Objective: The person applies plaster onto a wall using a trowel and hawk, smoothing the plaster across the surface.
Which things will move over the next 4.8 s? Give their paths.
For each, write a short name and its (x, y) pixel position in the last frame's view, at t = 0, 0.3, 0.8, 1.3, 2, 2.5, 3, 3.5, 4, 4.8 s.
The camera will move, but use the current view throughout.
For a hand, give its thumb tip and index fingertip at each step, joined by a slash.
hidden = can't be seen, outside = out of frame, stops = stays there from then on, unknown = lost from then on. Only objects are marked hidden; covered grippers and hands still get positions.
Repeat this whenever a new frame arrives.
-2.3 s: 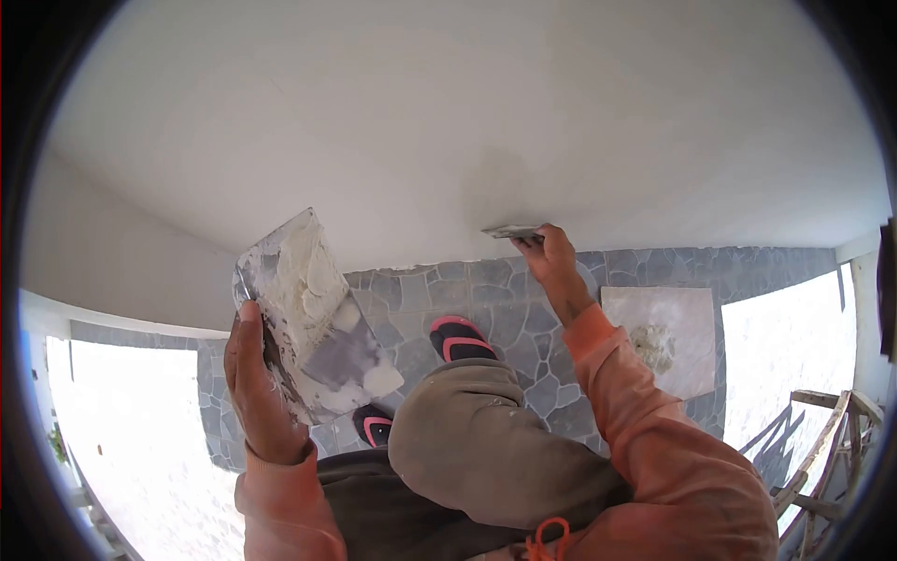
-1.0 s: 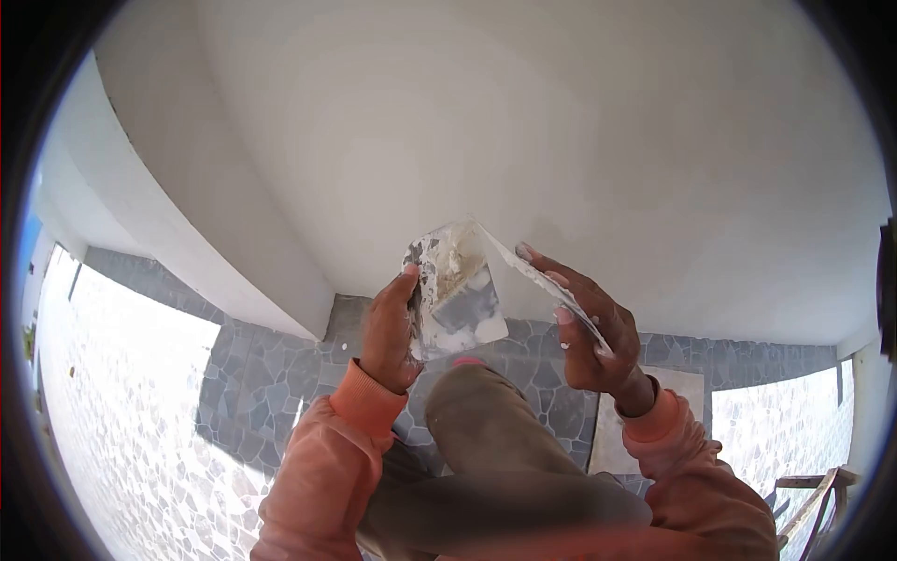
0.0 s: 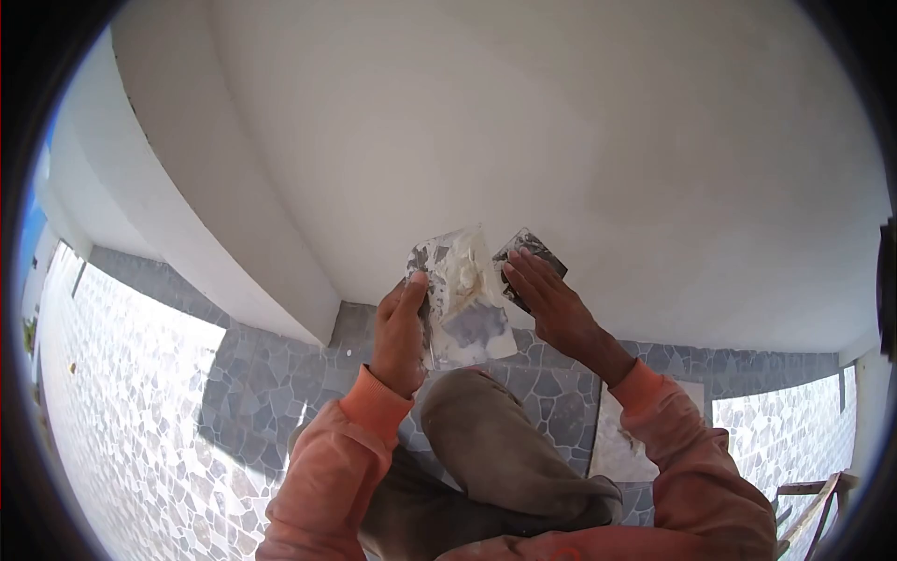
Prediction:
large metal plastering plate (hawk): (462, 297) (458, 298) (440, 303) (430, 290) (430, 303) (431, 303) (424, 308) (434, 296) (429, 299) (425, 295)
small metal scraper trowel: (530, 266) (550, 272) (504, 275) (538, 303) (522, 350) (527, 339) (529, 330) (534, 320) (551, 289) (565, 329)
left hand: (419, 274)/(441, 285) (416, 273)/(428, 295) (418, 270)/(444, 273) (401, 264)/(424, 263) (402, 272)/(415, 275) (417, 293)/(406, 275) (411, 300)/(394, 278) (404, 266)/(421, 266) (396, 268)/(417, 267) (391, 270)/(412, 265)
right hand: (545, 296)/(512, 266) (576, 295)/(546, 263) (540, 293)/(497, 293) (572, 276)/(545, 285) (537, 351)/(536, 347) (541, 339)/(536, 339) (524, 334)/(533, 324) (548, 315)/(545, 310) (570, 287)/(562, 281) (583, 325)/(574, 316)

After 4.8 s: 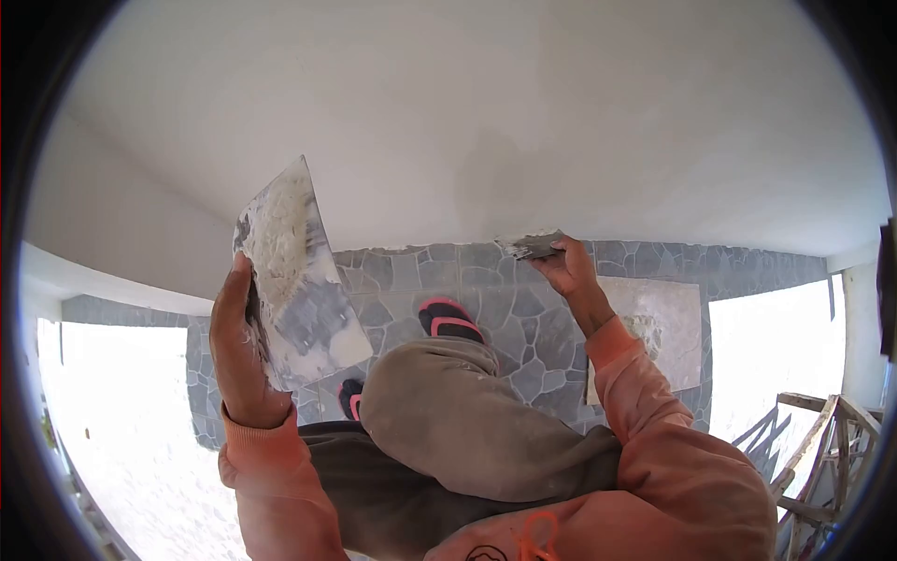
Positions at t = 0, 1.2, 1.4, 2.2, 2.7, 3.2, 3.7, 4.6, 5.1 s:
large metal plastering plate (hawk): (297, 278) (290, 280) (291, 284) (274, 292) (266, 303) (267, 294) (264, 298) (261, 301) (266, 294)
small metal scraper trowel: (533, 245) (572, 197) (558, 249) (505, 219) (520, 250) (556, 217) (551, 238) (523, 241) (538, 206)
left hand: (235, 264)/(272, 237) (233, 270)/(266, 246) (235, 282)/(250, 257) (231, 288)/(243, 266) (228, 301)/(233, 276) (238, 294)/(235, 265) (216, 292)/(227, 269) (209, 294)/(227, 276) (241, 299)/(237, 269)
right hand: (555, 240)/(543, 228) (605, 199)/(590, 185) (573, 250)/(567, 241) (490, 226)/(512, 213) (536, 245)/(529, 238) (578, 219)/(567, 209) (570, 233)/(563, 226) (537, 235)/(531, 228) (564, 202)/(553, 196)

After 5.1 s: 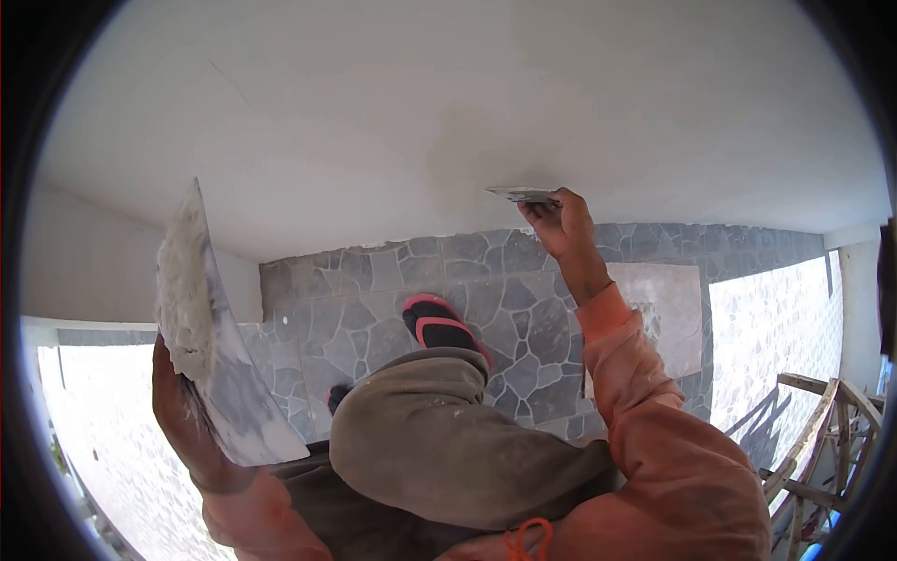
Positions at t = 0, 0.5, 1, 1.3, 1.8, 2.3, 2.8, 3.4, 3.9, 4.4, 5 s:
large metal plastering plate (hawk): (216, 339) (222, 338) (241, 339) (236, 338) (236, 348) (236, 343) (231, 331) (272, 311) (271, 328) (268, 347) (173, 346)
small metal scraper trowel: (524, 196) (591, 210) (500, 259) (472, 248) (474, 227) (485, 242) (502, 208) (606, 153) (297, 558) (365, 272) (460, 334)
left hand: (189, 351)/(184, 314) (197, 346)/(189, 300) (171, 329)/(212, 291) (223, 353)/(191, 308) (213, 359)/(188, 321) (212, 355)/(192, 316) (171, 331)/(198, 290) (198, 301)/(241, 267) (214, 317)/(272, 268) (192, 329)/(232, 317) (145, 387)/(168, 346)
right hand: (553, 191)/(541, 183) (619, 216)/(610, 187) (512, 261)/(507, 251) (474, 261)/(472, 250) (489, 216)/(483, 211) (492, 242)/(485, 232) (521, 197)/(512, 191) (662, 169)/(620, 127) outside (451, 312)/(309, 277) (501, 349)/(501, 333)

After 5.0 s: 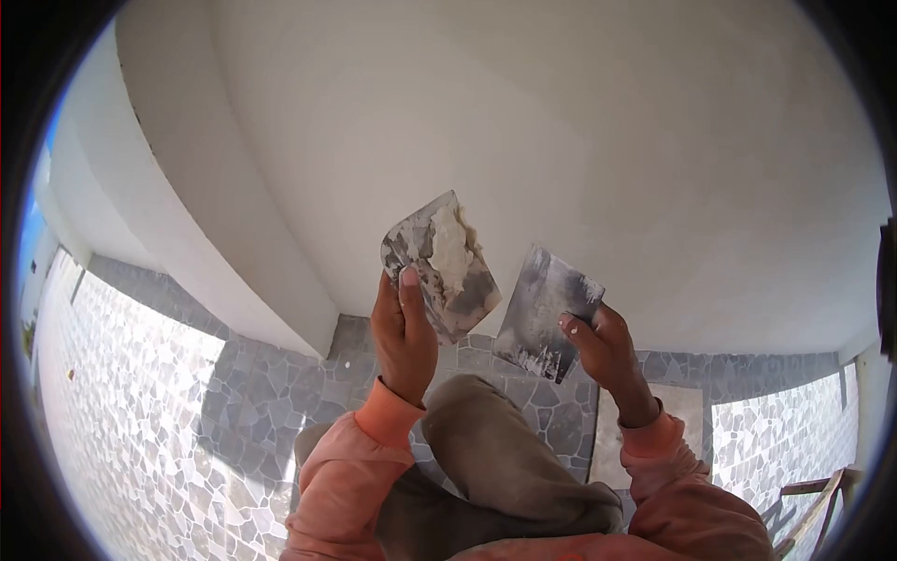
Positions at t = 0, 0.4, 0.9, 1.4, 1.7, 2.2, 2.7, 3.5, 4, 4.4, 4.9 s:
large metal plastering plate (hawk): (443, 266) (471, 273) (456, 291) (459, 313) (470, 309) (434, 292) (447, 303) (486, 306) (485, 292) (477, 306) (465, 300)
small metal scraper trowel: (548, 313) (502, 301) (504, 308) (512, 313) (517, 312) (576, 258) (485, 303) (592, 329) (547, 329) (546, 352) (619, 245)
left hand: (411, 275)/(422, 271) (441, 305)/(445, 271) (457, 364)/(449, 307) (422, 347)/(455, 304) (429, 334)/(470, 294) (413, 325)/(422, 303) (424, 284)/(451, 278) (461, 288)/(468, 295) (470, 284)/(477, 287) (454, 283)/(462, 289) (437, 279)/(446, 284)
right hand: (565, 316)/(563, 318) (525, 296)/(522, 295) (532, 295)/(513, 296) (535, 303)/(521, 302) (537, 306)/(528, 305) (608, 262)/(585, 242) (502, 337)/(479, 283) (603, 348)/(595, 316) (547, 354)/(531, 328) (580, 360)/(565, 341) (628, 269)/(626, 235)

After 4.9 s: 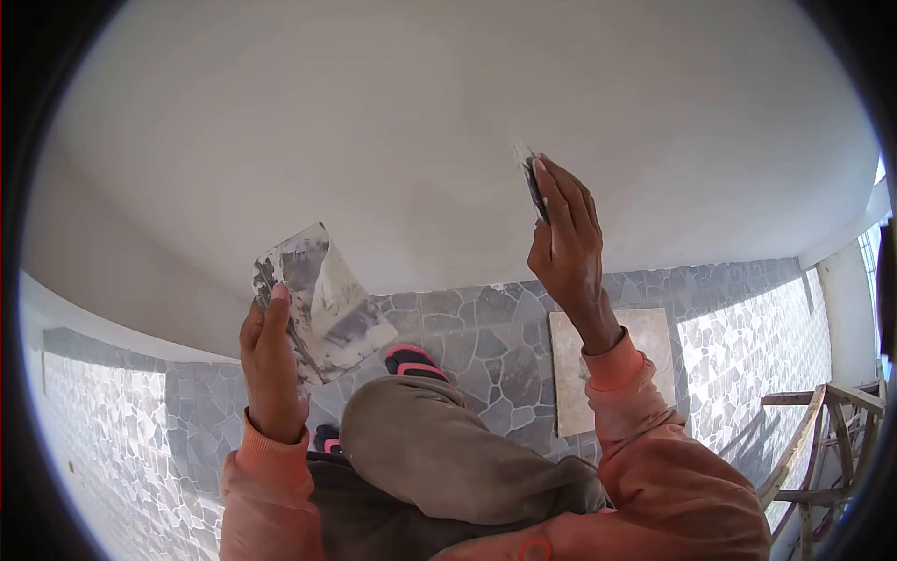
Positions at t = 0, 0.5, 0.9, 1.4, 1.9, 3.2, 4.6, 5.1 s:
large metal plastering plate (hawk): (322, 306) (292, 330) (282, 328) stops
small metal scraper trowel: (533, 180) (502, 186) (454, 260) (457, 188) (499, 234) (483, 216) (451, 289) (508, 296)
left hand: (277, 292)/(295, 290) (236, 313)/(252, 302) (228, 313)/(244, 301) (231, 319)/(244, 303) (227, 323)/(243, 309) (227, 319)/(249, 312) (243, 324)/(244, 306) (273, 352)/(241, 314)
right hand: (552, 211)/(541, 165) (501, 200)/(486, 172) (465, 274)/(446, 250) (460, 202)/(441, 175) (510, 256)/(493, 222) (486, 234)/(472, 207) (466, 304)/(456, 280) (502, 307)/(513, 294)

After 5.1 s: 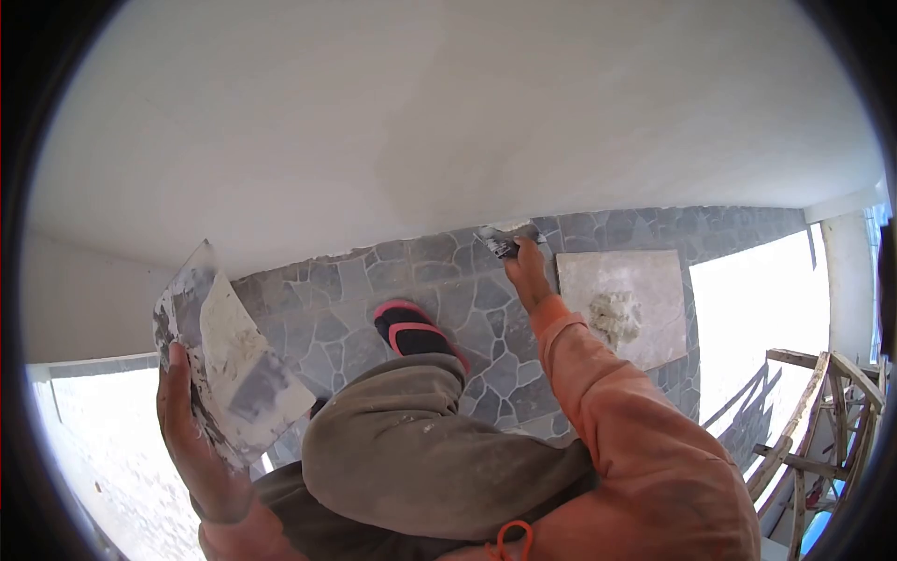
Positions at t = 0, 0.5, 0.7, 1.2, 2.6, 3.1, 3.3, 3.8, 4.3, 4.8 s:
small metal scraper trowel: (510, 240) (507, 222) (512, 208) (539, 216) (505, 226) (543, 203) (556, 189) (520, 240) (508, 193) (573, 205)
left hand: (216, 390)/(175, 343) (214, 388)/(176, 342) (209, 386)/(183, 338) (208, 392)/(175, 341) (223, 393)/(171, 344) (217, 405)/(166, 353) (242, 415)/(173, 358) (229, 418)/(170, 364) (223, 411)/(172, 357) (223, 408)/(167, 357)
right hand: (504, 252)/(516, 238) (515, 214)/(514, 206) (534, 199)/(524, 192) (569, 210)/(551, 198) (518, 223)/(512, 212) (566, 198)/(556, 188) (582, 188)/(570, 174) (537, 235)/(530, 223) (544, 190)/(529, 181) (571, 213)/(581, 201)

